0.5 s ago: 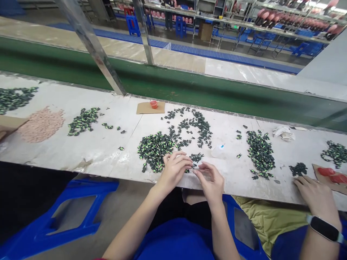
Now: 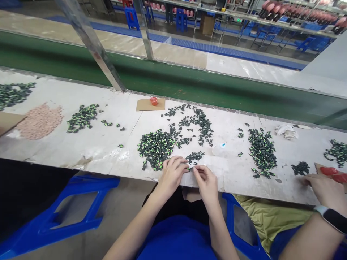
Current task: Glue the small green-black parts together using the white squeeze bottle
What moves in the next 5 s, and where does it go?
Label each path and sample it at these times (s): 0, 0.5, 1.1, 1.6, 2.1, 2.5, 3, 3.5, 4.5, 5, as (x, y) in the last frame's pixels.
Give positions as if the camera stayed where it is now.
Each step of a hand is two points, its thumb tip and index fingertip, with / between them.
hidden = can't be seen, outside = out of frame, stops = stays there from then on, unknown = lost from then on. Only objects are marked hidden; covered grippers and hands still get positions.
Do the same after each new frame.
white squeeze bottle with blue tip: (220, 149) (220, 149) (220, 149) (220, 149) (220, 149) (223, 153) (218, 167) (211, 168) (210, 166) (209, 167)
small green-black part: (191, 168) (193, 170) (199, 171) (203, 174) hidden hidden hidden hidden hidden hidden
left hand: (186, 168)/(189, 168) (186, 168)/(192, 170) (192, 167)/(200, 169) (201, 175)/(206, 171) (175, 146)/(180, 147) (179, 145)/(181, 148) (187, 169)/(191, 167) stops
right hand: (194, 169)/(193, 169) (194, 171)/(196, 174) (200, 173)/(204, 165) (206, 175)/(207, 166) (220, 156)/(231, 149) (215, 156)/(222, 155) (219, 164)/(219, 168) (209, 163)/(208, 169) stops

